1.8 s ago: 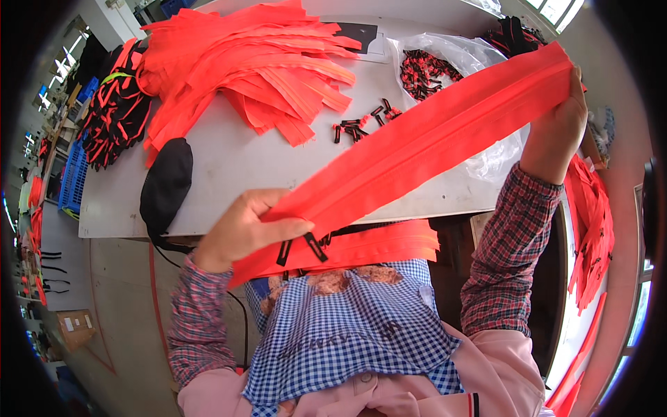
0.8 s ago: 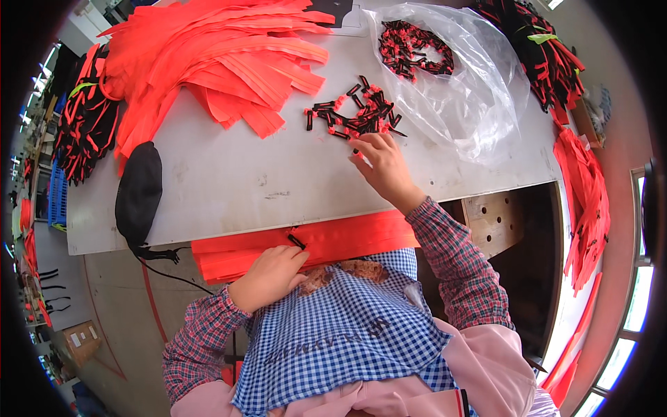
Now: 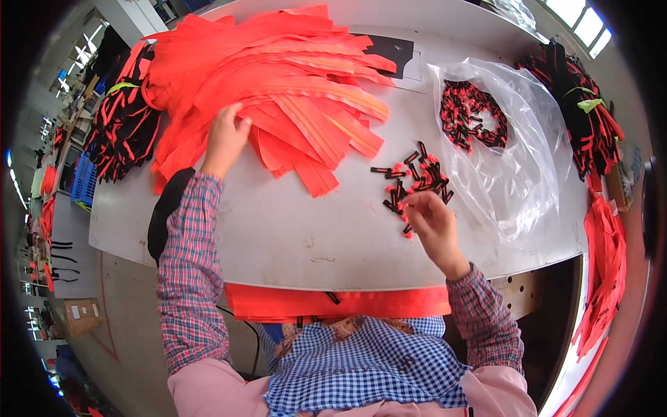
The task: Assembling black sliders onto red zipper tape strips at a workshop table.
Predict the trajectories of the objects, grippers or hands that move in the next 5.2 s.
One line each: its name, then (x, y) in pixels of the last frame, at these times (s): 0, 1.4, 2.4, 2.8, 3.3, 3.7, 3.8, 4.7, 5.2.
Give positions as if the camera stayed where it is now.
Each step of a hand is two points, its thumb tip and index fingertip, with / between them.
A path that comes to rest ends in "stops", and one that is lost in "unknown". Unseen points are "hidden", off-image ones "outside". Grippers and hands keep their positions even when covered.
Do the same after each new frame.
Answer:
red zipper tape strip: (297, 117) (285, 235) (299, 229) (304, 223) (298, 240) (299, 240) (302, 239) (313, 242) (311, 245)
black zipper slider: hidden hidden hidden (411, 234) (386, 322) (385, 322) (389, 310) (339, 334) (327, 337)
left hand: (246, 118)/(238, 104) (341, 314)/(346, 290) (337, 312)/(343, 303) (333, 304)/(333, 292) (355, 311)/(360, 300) (355, 314)/(359, 301) (354, 314)/(358, 296) (347, 318)/(359, 299) (344, 323)/(356, 306)
right hand: (406, 213)/(406, 205) (351, 315)/(351, 299) (402, 228)/(408, 225) (414, 217)/(411, 219) (378, 312)/(374, 303) (363, 319)/(365, 305) (362, 313)/(366, 296) (364, 317)/(365, 318) (359, 329)/(357, 327)

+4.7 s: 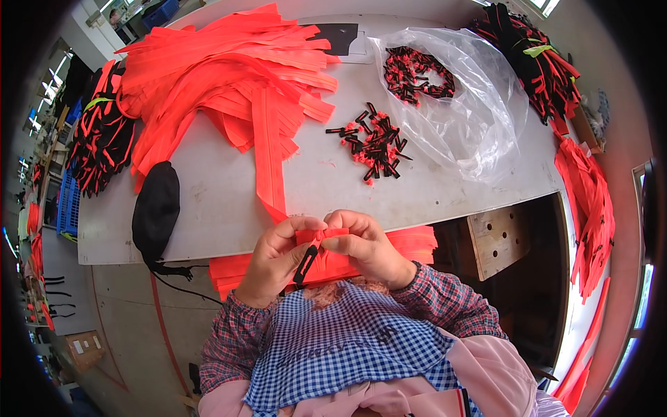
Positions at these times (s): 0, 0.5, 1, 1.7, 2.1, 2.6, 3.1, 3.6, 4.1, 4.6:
red zipper tape strip: (269, 172) (268, 174) (267, 173) (256, 178) (258, 180) (258, 181) (266, 186) (262, 198) (261, 202) (256, 203)
black zipper slider: (306, 263) (295, 266) (313, 268) (320, 258) (322, 263) (322, 264) (332, 280) (335, 262) (335, 259) (343, 270)
left hand: (311, 243)/(319, 223) (310, 249)/(318, 231) (317, 250)/(323, 228) (318, 259)/(318, 245) (322, 261)/(322, 250) (321, 262)/(321, 250) (328, 262)/(330, 252) (323, 257)/(329, 254) (325, 249)/(331, 247) (331, 252)/(335, 254)
right hand: (328, 240)/(329, 242) (325, 253)/(322, 251) (329, 250)/(326, 247) (326, 267)/(323, 249) (326, 270)/(324, 253) (325, 273)/(329, 258) (327, 262)/(331, 258) (335, 249)/(333, 260) (338, 246)/(331, 248) (333, 247)/(332, 249)

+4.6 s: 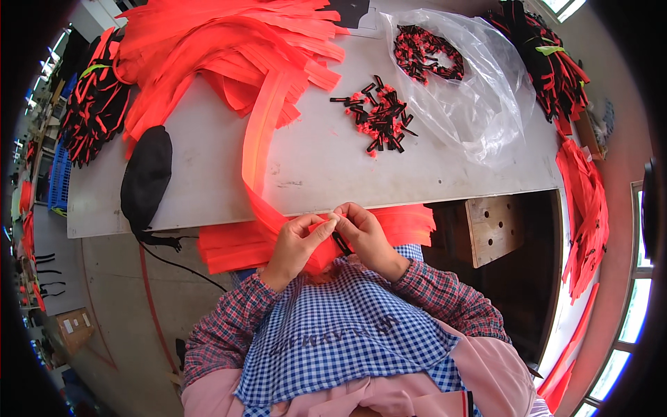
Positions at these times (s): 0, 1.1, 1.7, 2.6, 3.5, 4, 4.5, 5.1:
red zipper tape strip: (253, 167) (391, 122) (251, 212) (293, 249) (276, 203) (293, 227) (303, 239) (301, 240)
black zipper slider: (341, 243) (320, 164) hidden hidden hidden hidden hidden hidden
black zipper slider: hidden hidden hidden hidden (368, 153) (321, 218) (325, 231) (319, 230)
left hand: (330, 223)/(333, 225) (287, 176)/(285, 164) (142, 177)/(143, 169) (291, 220)/(293, 199) (279, 202)/(280, 189) (308, 213)/(313, 196) (307, 230)/(320, 212) (309, 230)/(321, 208)
right hand: (332, 218)/(330, 220) (534, 94)/(512, 76) (402, 195)/(405, 192) (305, 212)/(307, 220) (370, 166)/(374, 162) (349, 228)/(339, 217) (355, 233)/(330, 215) (358, 231)/(328, 216)

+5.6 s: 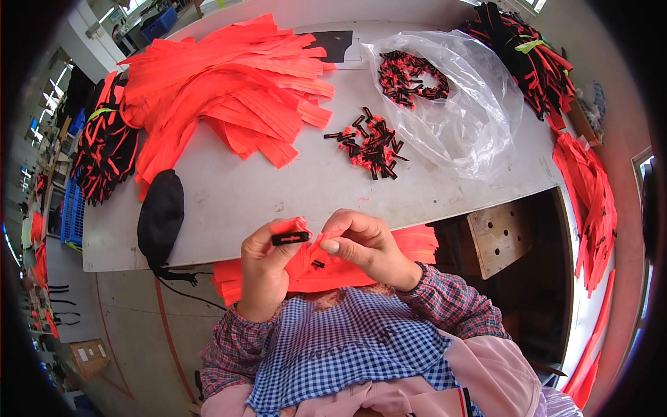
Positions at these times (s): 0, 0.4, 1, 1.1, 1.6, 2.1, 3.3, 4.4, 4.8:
red zipper tape strip: (300, 264) (298, 274) (294, 281) (298, 277) (306, 281) (309, 281) (342, 186) (335, 269) (327, 272)
black zipper slider: (291, 238) (288, 245) (291, 253) (290, 251) (289, 269) (292, 279) (320, 239) (285, 297) (285, 293)
left hand: (303, 240)/(304, 223) (298, 250)/(301, 221) (307, 262)/(307, 234) (310, 262)/(312, 230) (299, 270)/(302, 255) (307, 272)/(308, 258) (319, 252)/(319, 244) (298, 282)/(297, 260) (299, 272)/(299, 252)
right hand: (329, 246)/(323, 241) (319, 249)/(322, 251) (315, 246)/(319, 250) (314, 248)/(310, 246) (315, 275)/(309, 259) (317, 279)/(311, 262) (389, 128)/(379, 139) (361, 180)/(364, 156) (369, 182)/(360, 169)

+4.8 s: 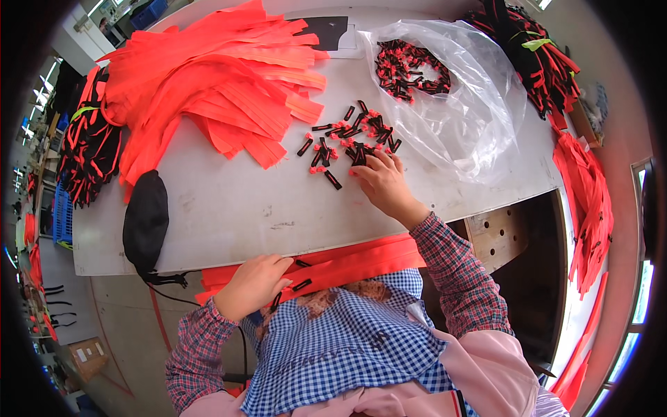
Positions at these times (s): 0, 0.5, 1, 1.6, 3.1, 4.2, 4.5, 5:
red zipper tape strip: hidden hidden (250, 98) (204, 229) (307, 261) (240, 290) (241, 290) (247, 287)
left hand: (289, 283)/(289, 261) (282, 177)/(286, 156) (261, 92)/(258, 92) (298, 255)/(295, 233) (196, 274)/(200, 250) (324, 268)/(327, 258) (315, 261)/(315, 250) (329, 265)/(328, 253)
right hand: (363, 183)/(353, 169) (338, 175)/(337, 166) (354, 200)/(350, 186) (307, 248)/(305, 238) (452, 193)/(449, 191) (327, 260)/(331, 270) (329, 218)/(328, 218) (370, 185)/(367, 174)

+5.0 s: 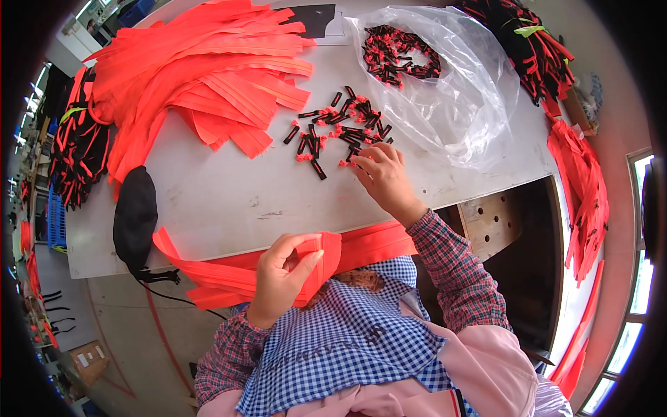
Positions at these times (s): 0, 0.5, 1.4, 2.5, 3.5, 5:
red zipper tape strip: (235, 279) (226, 279) (226, 284) (225, 292) (220, 288) (225, 284)
black zipper slider: hidden hidden (329, 250) (284, 280) (284, 289) (296, 279)
left hand: (317, 254)/(316, 241) (304, 248)/(302, 236) (311, 259)/(312, 244) (300, 270)/(308, 242) (309, 285)/(312, 268) (320, 277)/(318, 262)
right hand: (358, 172)/(355, 160) (346, 159)/(349, 156) (324, 261)/(326, 247) (323, 263)/(324, 267) (316, 292)/(312, 272) (320, 279)/(324, 267)

